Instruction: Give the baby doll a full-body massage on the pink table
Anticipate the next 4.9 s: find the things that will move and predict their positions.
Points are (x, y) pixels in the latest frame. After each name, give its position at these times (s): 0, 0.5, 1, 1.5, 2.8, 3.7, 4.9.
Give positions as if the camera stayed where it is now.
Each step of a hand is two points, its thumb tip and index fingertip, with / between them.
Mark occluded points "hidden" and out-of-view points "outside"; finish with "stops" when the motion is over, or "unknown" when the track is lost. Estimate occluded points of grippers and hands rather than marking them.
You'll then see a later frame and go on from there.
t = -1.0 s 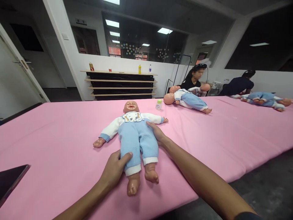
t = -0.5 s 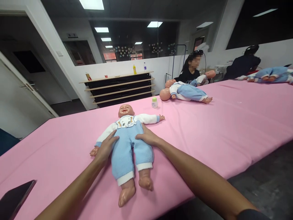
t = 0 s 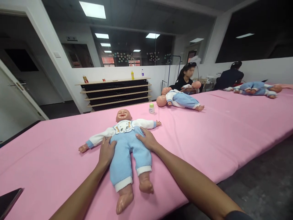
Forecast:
left hand: (115, 140)/(115, 136) (118, 140)/(115, 130) (119, 139)/(118, 131) (118, 139)/(117, 132) (118, 140)/(117, 132) (122, 144)/(120, 131) (120, 143)/(119, 132)
right hand: (137, 136)/(139, 126) (139, 135)/(140, 127) (137, 137)/(137, 129) stops

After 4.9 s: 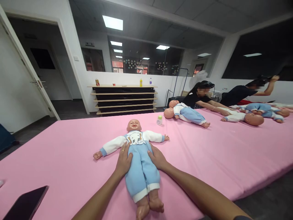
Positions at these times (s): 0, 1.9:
left hand: (132, 153)/(131, 142) (130, 122)/(130, 120)
right hand: (149, 151)/(147, 142) (136, 121)/(136, 119)

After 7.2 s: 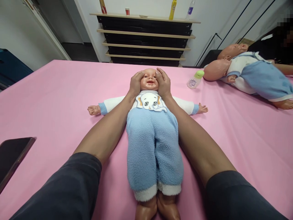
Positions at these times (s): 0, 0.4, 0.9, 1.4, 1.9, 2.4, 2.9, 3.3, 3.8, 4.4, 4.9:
right hand: (158, 74)/(156, 68) (153, 78)/(157, 67) (151, 86)/(159, 65) (157, 85)/(160, 67) (153, 86)/(161, 66) (153, 83)/(158, 68) (154, 83)/(158, 67) (152, 85)/(159, 67) (155, 85)/(159, 67) stops

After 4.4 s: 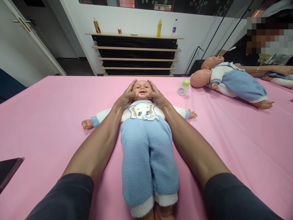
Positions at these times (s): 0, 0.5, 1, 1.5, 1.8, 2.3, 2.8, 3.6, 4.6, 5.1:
left hand: (139, 95)/(136, 80) (140, 96)/(137, 80) (141, 97)/(137, 79) (142, 97)/(137, 80) (141, 96)/(137, 80) (137, 88)/(136, 79) (142, 95)/(136, 79) (144, 96)/(138, 79) (144, 95)/(137, 80) (137, 87)/(137, 80)
right hand: (148, 94)/(149, 80) (147, 95)/(149, 80) (147, 96)/(150, 80) (147, 96)/(150, 80) (147, 95)/(150, 80) (151, 87)/(149, 79) (144, 98)/(150, 79) (148, 90)/(150, 80) (144, 94)/(151, 80) (149, 86)/(150, 80)

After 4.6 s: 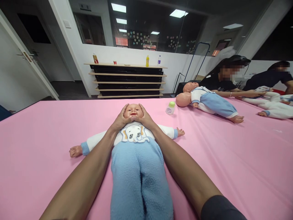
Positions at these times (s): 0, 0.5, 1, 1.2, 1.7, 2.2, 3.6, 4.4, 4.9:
left hand: (134, 117)/(128, 104) (128, 111)/(129, 104) (134, 116)/(128, 104) (132, 113)/(128, 104) (125, 109)/(128, 104) (133, 115)/(128, 104) (130, 116)/(128, 105) (134, 116)/(128, 104) (129, 112)/(129, 105)
right hand: (134, 117)/(141, 104) (139, 110)/(140, 103) (134, 119)/(141, 104) (135, 115)/(141, 104) (141, 108)/(140, 104) (135, 117)/(141, 104) (141, 113)/(141, 104) (134, 120)/(141, 104) (140, 110)/(140, 104)

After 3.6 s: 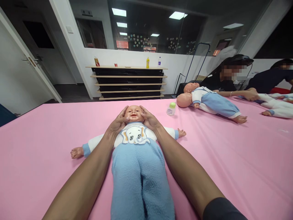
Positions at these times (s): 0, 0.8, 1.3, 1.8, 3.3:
left hand: (130, 118)/(128, 106) (134, 118)/(129, 106) (130, 114)/(129, 106) (125, 110)/(128, 106) (110, 137)/(110, 139)
right hand: (141, 114)/(141, 105) (134, 121)/(141, 105) (140, 111)/(140, 105) unknown

